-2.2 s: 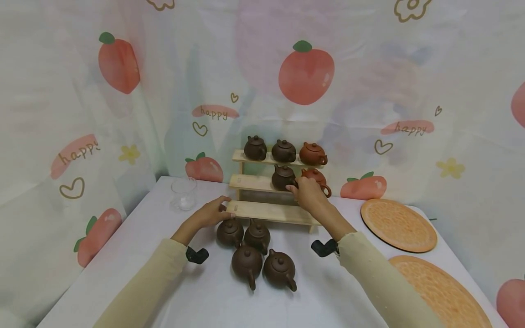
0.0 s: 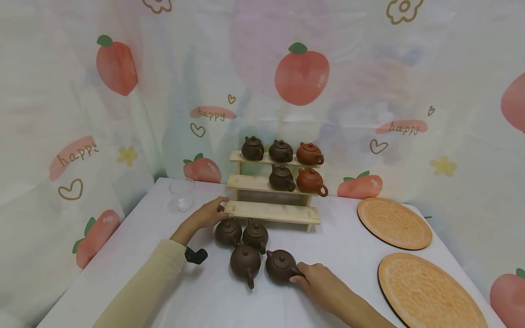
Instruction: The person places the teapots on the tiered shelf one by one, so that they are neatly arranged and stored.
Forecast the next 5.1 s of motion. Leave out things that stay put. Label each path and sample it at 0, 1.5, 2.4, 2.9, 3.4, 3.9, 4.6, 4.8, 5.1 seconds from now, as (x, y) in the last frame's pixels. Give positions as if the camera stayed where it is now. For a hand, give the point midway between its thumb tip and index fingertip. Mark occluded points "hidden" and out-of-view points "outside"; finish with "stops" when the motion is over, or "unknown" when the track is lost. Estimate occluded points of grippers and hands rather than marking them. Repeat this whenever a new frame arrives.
dark brown clay teapot: (281, 265) (282, 219) (259, 188) (253, 179) stops
right hand: (303, 280) (301, 235) (276, 202) (267, 191) (265, 188) (264, 186) (270, 208) (270, 228) (271, 248)

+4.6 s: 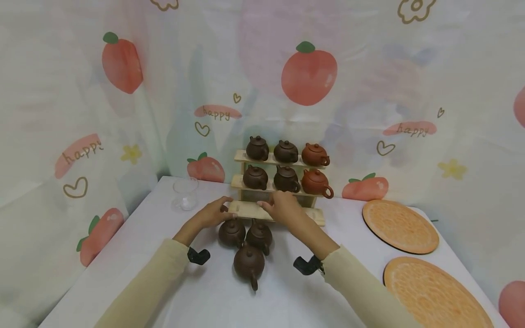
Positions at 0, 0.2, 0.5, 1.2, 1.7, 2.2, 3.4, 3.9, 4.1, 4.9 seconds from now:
dark brown clay teapot: (259, 236) (259, 236) (259, 236) (261, 236) (267, 240) (288, 246) (313, 217) (315, 210) stops
right hand: (275, 209) (275, 230) (276, 249) (279, 251) (287, 253) (307, 262) (331, 234) (332, 226) stops

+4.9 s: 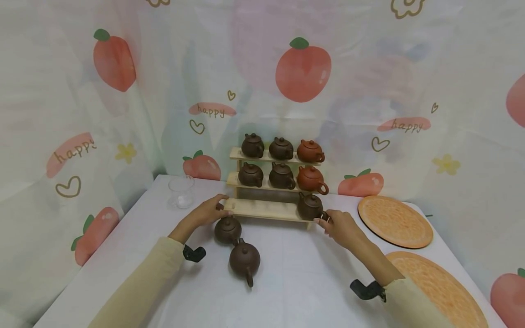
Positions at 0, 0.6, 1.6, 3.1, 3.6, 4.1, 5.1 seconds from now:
round brown clay teapot: (244, 259) (244, 259) (248, 259) (279, 239) (278, 215) (277, 207) (277, 205)
right hand: (327, 225) (282, 264) (272, 275) (303, 255) (299, 231) (295, 221) (297, 222)

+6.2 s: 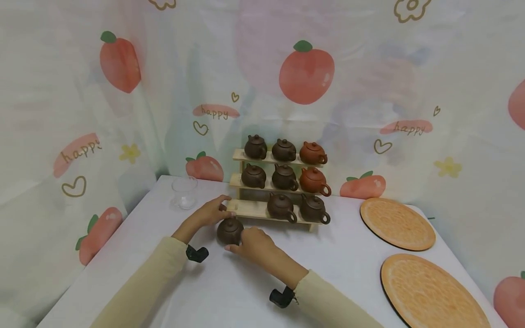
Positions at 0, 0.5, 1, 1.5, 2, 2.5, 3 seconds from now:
dark brown clay teapot: (230, 231) (234, 239) (235, 240) (251, 238) (260, 222) (253, 209) (250, 204)
right hand: (245, 250) (258, 252) (256, 252) (272, 250) (280, 237) (271, 223) (267, 217)

